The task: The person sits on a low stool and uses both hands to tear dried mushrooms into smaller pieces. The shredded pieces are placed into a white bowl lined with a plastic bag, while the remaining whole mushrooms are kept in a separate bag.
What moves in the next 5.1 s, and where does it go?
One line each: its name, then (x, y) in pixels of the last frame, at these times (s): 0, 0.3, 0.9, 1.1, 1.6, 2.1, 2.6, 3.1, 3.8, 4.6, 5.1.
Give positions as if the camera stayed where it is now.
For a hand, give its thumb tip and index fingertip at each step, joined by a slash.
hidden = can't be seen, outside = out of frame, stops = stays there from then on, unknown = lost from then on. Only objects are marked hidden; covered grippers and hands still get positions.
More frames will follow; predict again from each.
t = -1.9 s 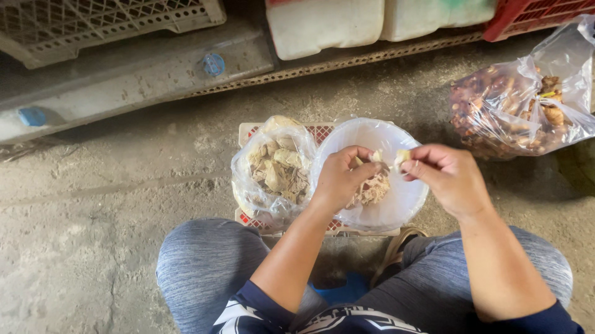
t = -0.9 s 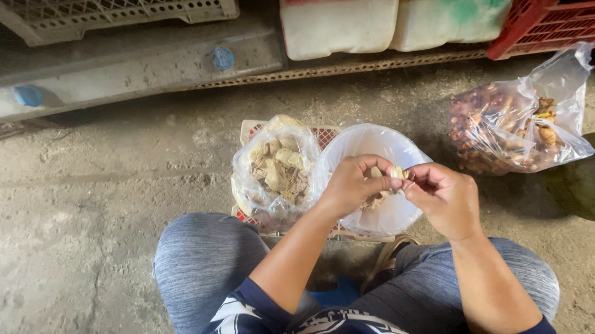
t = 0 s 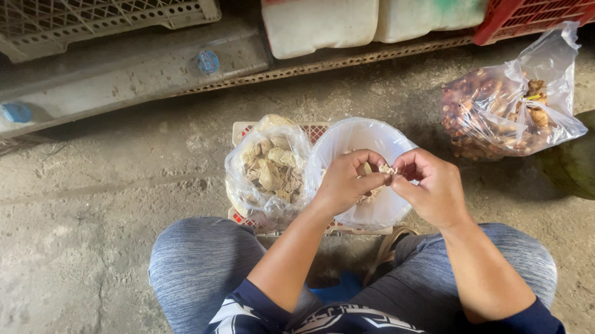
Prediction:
pale beige mushroom piece: (386, 171) (388, 166) (393, 168) (391, 166) (389, 170) (382, 167) (357, 160) (368, 161) (373, 160) stops
left hand: (387, 177)/(382, 169) (382, 173)/(377, 167) (379, 168)/(376, 163) (385, 176)/(384, 165) (383, 176)/(377, 169) (380, 170)/(378, 167) (354, 173)/(360, 140) (371, 172)/(367, 156) (364, 167)/(367, 153) (376, 166)/(380, 161) (383, 161)/(381, 158)
right hand: (396, 179)/(396, 168) (404, 167)/(401, 159) (402, 171)/(399, 164) (396, 174)/(396, 166) (389, 182)/(388, 173) (400, 173)/(400, 167) (387, 168)/(386, 154) (382, 172)/(381, 155) (383, 169)/(381, 157) (393, 175)/(391, 163) (389, 172)/(391, 163)

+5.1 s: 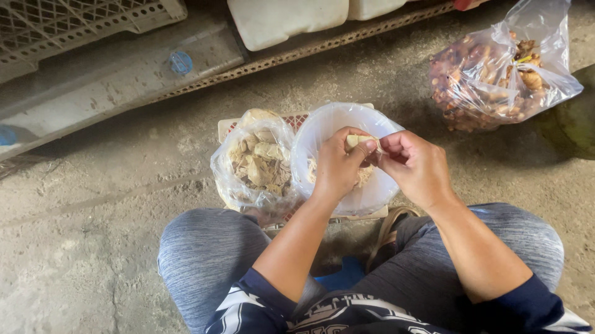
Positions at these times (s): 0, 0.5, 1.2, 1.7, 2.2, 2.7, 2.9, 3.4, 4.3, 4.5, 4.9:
pale beige mushroom piece: (363, 142) (363, 144) (359, 151) (359, 148) (359, 146) (347, 144) (354, 148) (356, 148) (355, 143) (353, 145) (346, 140)
left hand: (372, 143)/(369, 141) (373, 154)/(371, 141) (369, 161)/(369, 150) (369, 152)/(367, 144) (368, 150)/(363, 139) (356, 149)/(361, 140) (360, 152)/(361, 145) (370, 154)/(368, 147) (364, 148)/(362, 139) (361, 152)/(361, 141) (358, 144)/(359, 134)
right hand: (378, 154)/(380, 145) (386, 152)/(387, 145) (378, 162)/(380, 157) (388, 153)/(383, 144) (384, 151)/(383, 144) (406, 135)/(403, 132) (379, 151)/(377, 143) (378, 159)/(379, 145) (369, 159)/(373, 146) (368, 157)/(371, 147) (398, 147)/(397, 137)

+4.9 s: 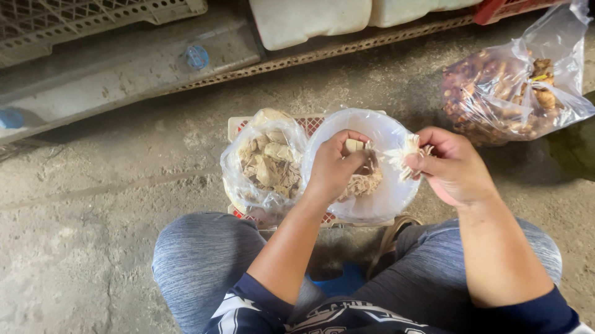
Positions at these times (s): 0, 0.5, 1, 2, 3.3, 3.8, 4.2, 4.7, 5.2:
pale beige mushroom piece: (356, 147) (374, 156) (371, 157) (378, 154) (371, 154) (369, 149) (372, 153) (359, 146) (382, 159)
left hand: (369, 152)/(370, 142) (383, 161)/(383, 154) (383, 163)/(380, 156) (382, 165)/(379, 157) (371, 163)/(380, 146) (368, 159)/(373, 147) (379, 162)/(375, 154) (364, 151)/(360, 147) (380, 164)/(382, 154)
right hand: (410, 158)/(409, 147) (398, 164)/(395, 160) (397, 167)/(396, 158) (389, 157)/(389, 154) (391, 160)/(388, 144) (386, 162)/(383, 138) (390, 162)/(385, 143) (389, 158)/(396, 147) (387, 167)/(391, 154)

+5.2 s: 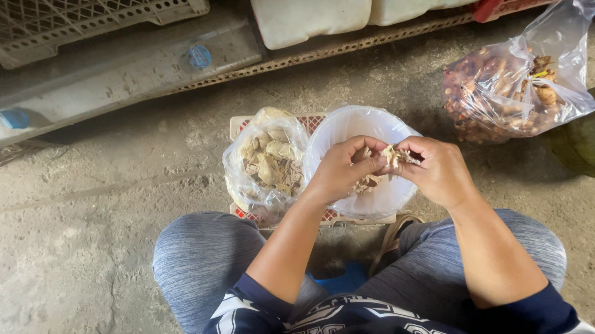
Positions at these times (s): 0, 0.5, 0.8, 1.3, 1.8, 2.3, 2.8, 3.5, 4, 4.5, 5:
pale beige mushroom piece: (384, 156) (369, 145) (381, 151) (382, 151) (382, 149) (384, 154) (387, 154) (364, 153) (359, 150) (378, 147) (381, 154)
left hand: (382, 161)/(384, 151) (368, 146)/(371, 143) (378, 154)/(380, 143) (379, 157)/(377, 153) (377, 154)/(375, 150) (375, 157)/(376, 153) (386, 160)/(381, 155) (362, 155)/(362, 147) (358, 158)/(365, 132) (377, 160)/(374, 144) (378, 162)/(376, 148)
right hand: (388, 165)/(392, 151) (402, 153)/(400, 146) (393, 153)/(391, 151) (397, 158)/(395, 149) (388, 164)/(391, 150) (401, 149)/(404, 142) (391, 164)/(391, 151) (416, 141)/(421, 136) (377, 163)/(376, 153) (387, 155)/(388, 153) (395, 148)/(393, 140)

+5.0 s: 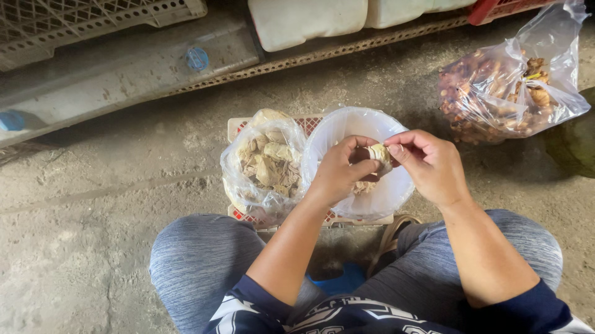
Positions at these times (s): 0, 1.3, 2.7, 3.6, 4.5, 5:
left hand: (376, 163)/(373, 149) (375, 158)/(375, 153) (381, 171)/(373, 162) (379, 165)/(371, 158) (374, 152)/(372, 156) (374, 158)/(371, 162)
right hand: (392, 149)/(390, 141) (385, 165)/(383, 147) (393, 155)/(389, 146) (388, 164)/(382, 147) (385, 164)/(391, 152) (397, 155)/(399, 147)

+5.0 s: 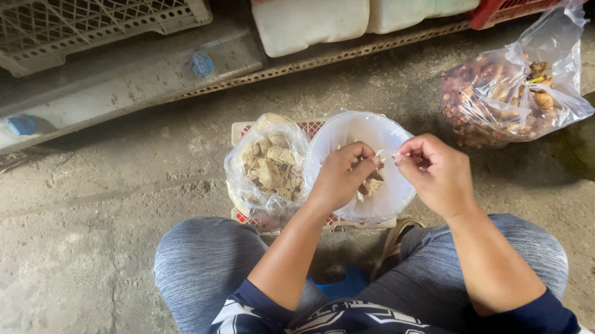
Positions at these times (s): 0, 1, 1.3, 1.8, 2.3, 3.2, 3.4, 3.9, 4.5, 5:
left hand: (376, 162)/(373, 166) (366, 168)/(381, 153) (369, 168)/(373, 149) (372, 168)/(370, 155) (370, 172)/(370, 164) (381, 172)/(378, 161) (377, 167)/(378, 157) (378, 165)/(375, 156) (375, 162)/(376, 153) (375, 170)/(373, 166)
right hand: (399, 159)/(401, 150) (392, 164)/(392, 148) (405, 156)/(401, 141) (382, 169)/(386, 152) (394, 158)/(390, 152) (392, 166)/(390, 154) (399, 154)/(398, 144) (390, 169)/(390, 160) (389, 167)/(387, 158) (385, 168)/(383, 155)

